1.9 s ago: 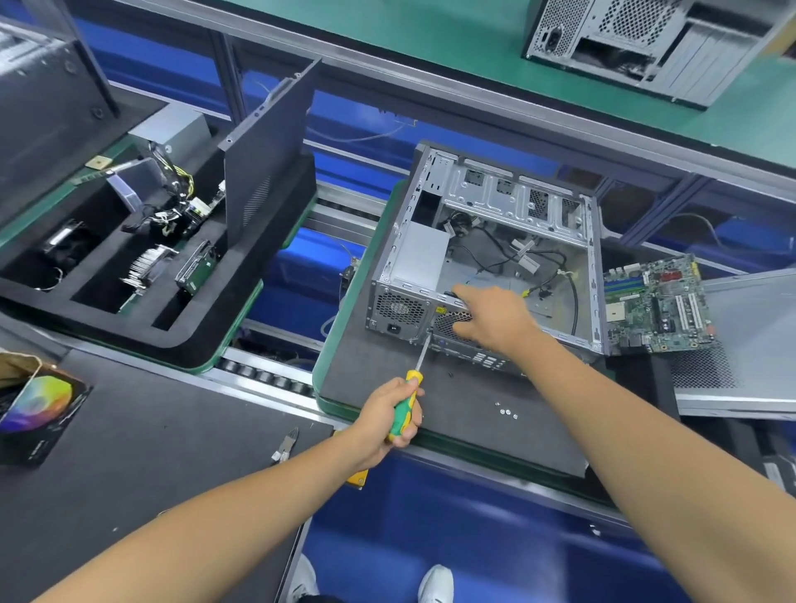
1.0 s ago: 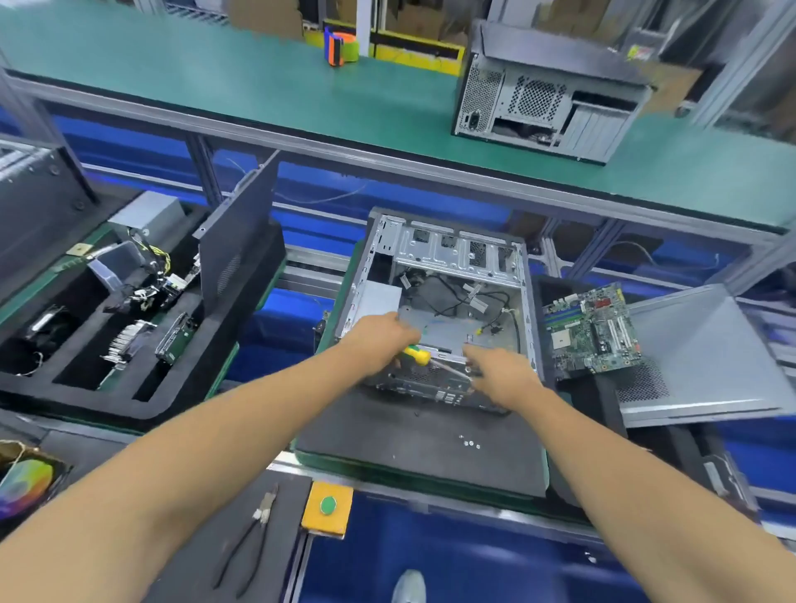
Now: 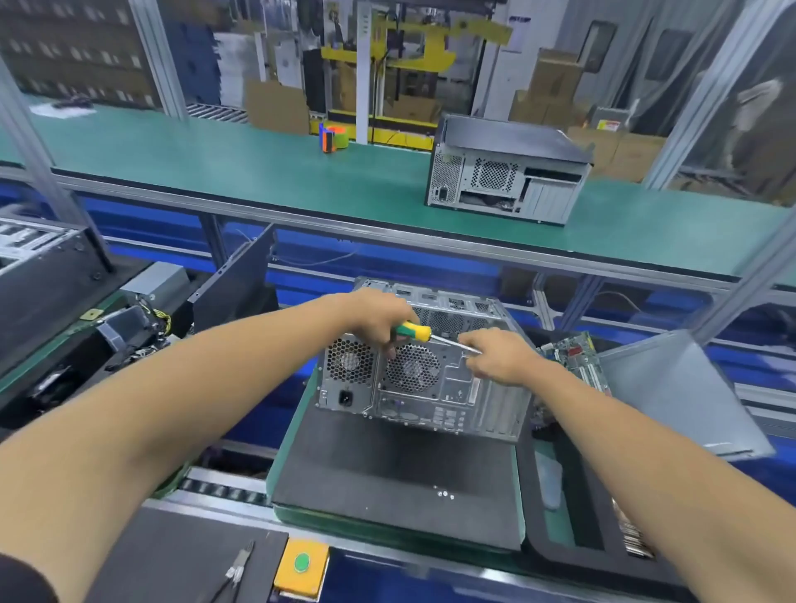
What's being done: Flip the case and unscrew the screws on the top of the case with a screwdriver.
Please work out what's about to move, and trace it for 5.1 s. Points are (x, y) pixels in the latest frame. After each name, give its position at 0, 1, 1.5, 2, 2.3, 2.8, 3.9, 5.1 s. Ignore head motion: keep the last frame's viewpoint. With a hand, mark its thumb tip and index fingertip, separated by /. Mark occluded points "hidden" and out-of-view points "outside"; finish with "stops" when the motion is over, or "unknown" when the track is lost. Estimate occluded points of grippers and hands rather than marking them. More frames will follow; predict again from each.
green and yellow screwdriver: (422, 333) (444, 225) (434, 215) (428, 211) (423, 202) (417, 204) (395, 184) (418, 170)
open black computer case: (429, 363) (445, 313) (441, 299) (428, 306) (429, 303) (429, 306) (421, 305) (421, 305)
left hand: (384, 341)/(392, 339) (412, 256)/(415, 241) (401, 246)/(405, 231) (395, 242)/(399, 224) (398, 233)/(398, 217) (404, 227)/(397, 218) (401, 202)/(399, 164) (410, 221)/(405, 227)
right hand: (474, 362)/(470, 360) (500, 270)/(487, 263) (483, 254)/(490, 259) (478, 253)/(476, 258) (471, 242)/(478, 244) (461, 218)/(474, 235) (405, 201)/(410, 186) (412, 157)/(408, 163)

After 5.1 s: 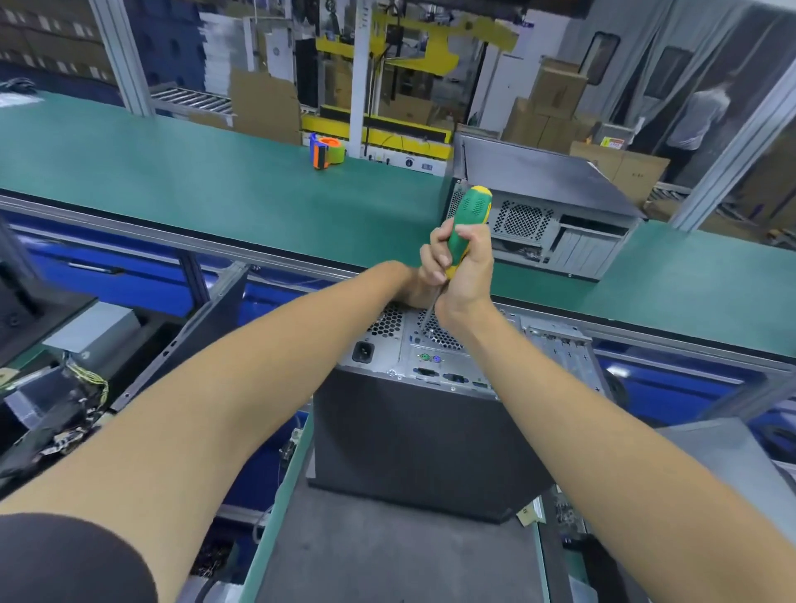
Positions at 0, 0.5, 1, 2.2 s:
green and yellow screwdriver: (458, 249) (443, 247) (433, 242) (425, 272)
right hand: (450, 231)/(443, 237) (437, 230)/(427, 243) (432, 232)/(410, 215) (411, 224)/(424, 222)

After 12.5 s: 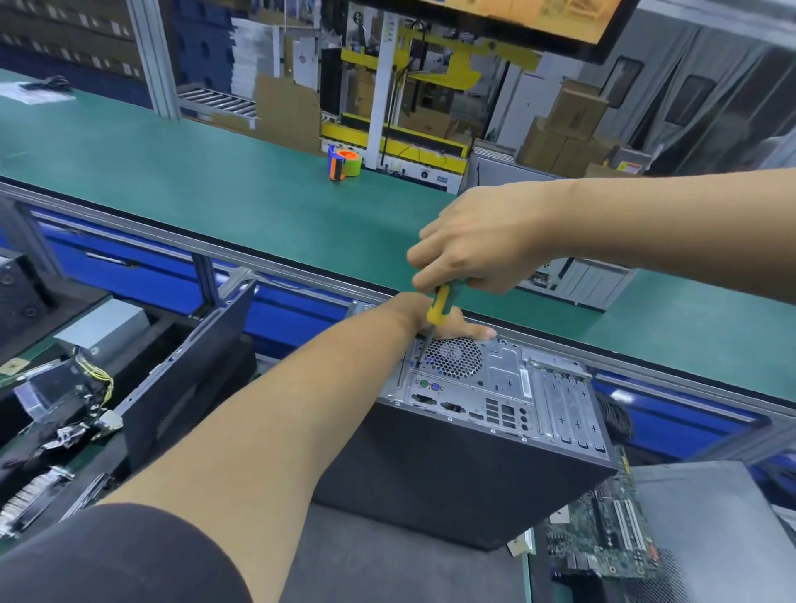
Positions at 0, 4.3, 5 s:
green and yellow screwdriver: (438, 310) (522, 387) (522, 387)
right hand: (457, 264)/(442, 278) outside/(394, 594) outside

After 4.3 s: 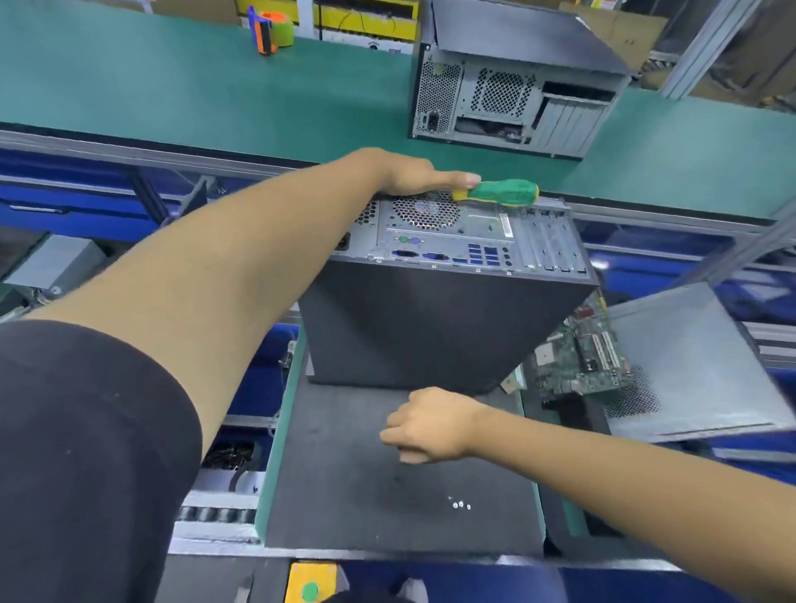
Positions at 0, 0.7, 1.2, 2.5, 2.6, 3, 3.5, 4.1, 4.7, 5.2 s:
green and yellow screwdriver: (485, 193) (485, 193) (485, 193) (500, 126) (498, 131) (497, 126) (484, 129) (477, 74) (489, 72) (501, 69)
left hand: (484, 180)/(437, 190) (483, 173)/(439, 183) (459, 206)/(434, 217) (472, 193)/(435, 211) (471, 191)/(434, 210) (471, 191)/(432, 215) (467, 191)/(430, 209) (472, 188)/(439, 208) (473, 190)/(439, 210) (470, 194)/(429, 216)
right hand: (404, 441)/(406, 430) (398, 461)/(411, 442) (428, 214)/(432, 214) (488, 93)/(508, 72) (487, 98)/(507, 80) (480, 89)/(507, 77) (470, 84)/(493, 80) (452, 83)/(484, 72) (466, 80)/(494, 49) (487, 68)/(506, 64)

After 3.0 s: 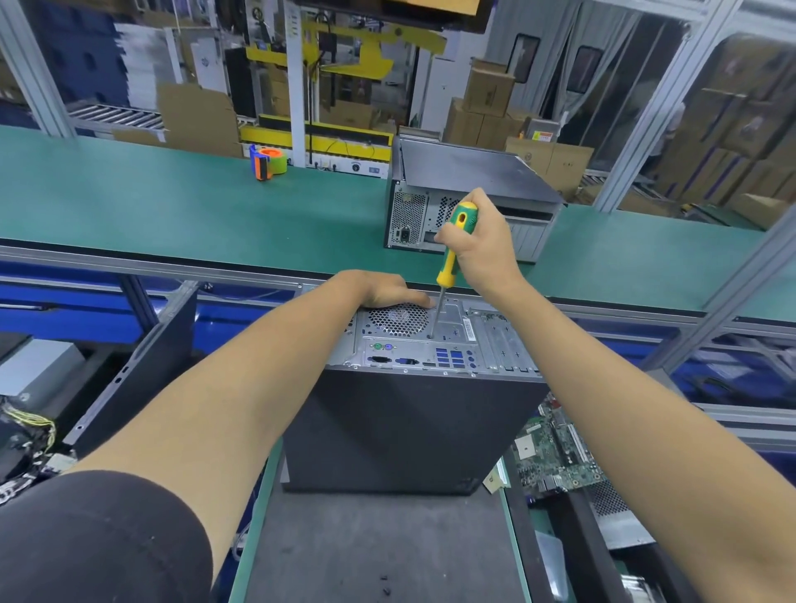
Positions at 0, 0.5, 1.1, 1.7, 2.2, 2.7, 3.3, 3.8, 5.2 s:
green and yellow screwdriver: (449, 264) (440, 264) (431, 225) (440, 227) (446, 230) (436, 273) (428, 271) (452, 270) (461, 279)
right hand: (437, 229)/(457, 222) (429, 225)/(447, 222) (415, 223)/(439, 217) (426, 223)/(445, 204) (440, 219)/(453, 218) (417, 238)/(440, 246) (423, 246)/(434, 237) (466, 251)/(469, 247) (469, 276)/(444, 270)

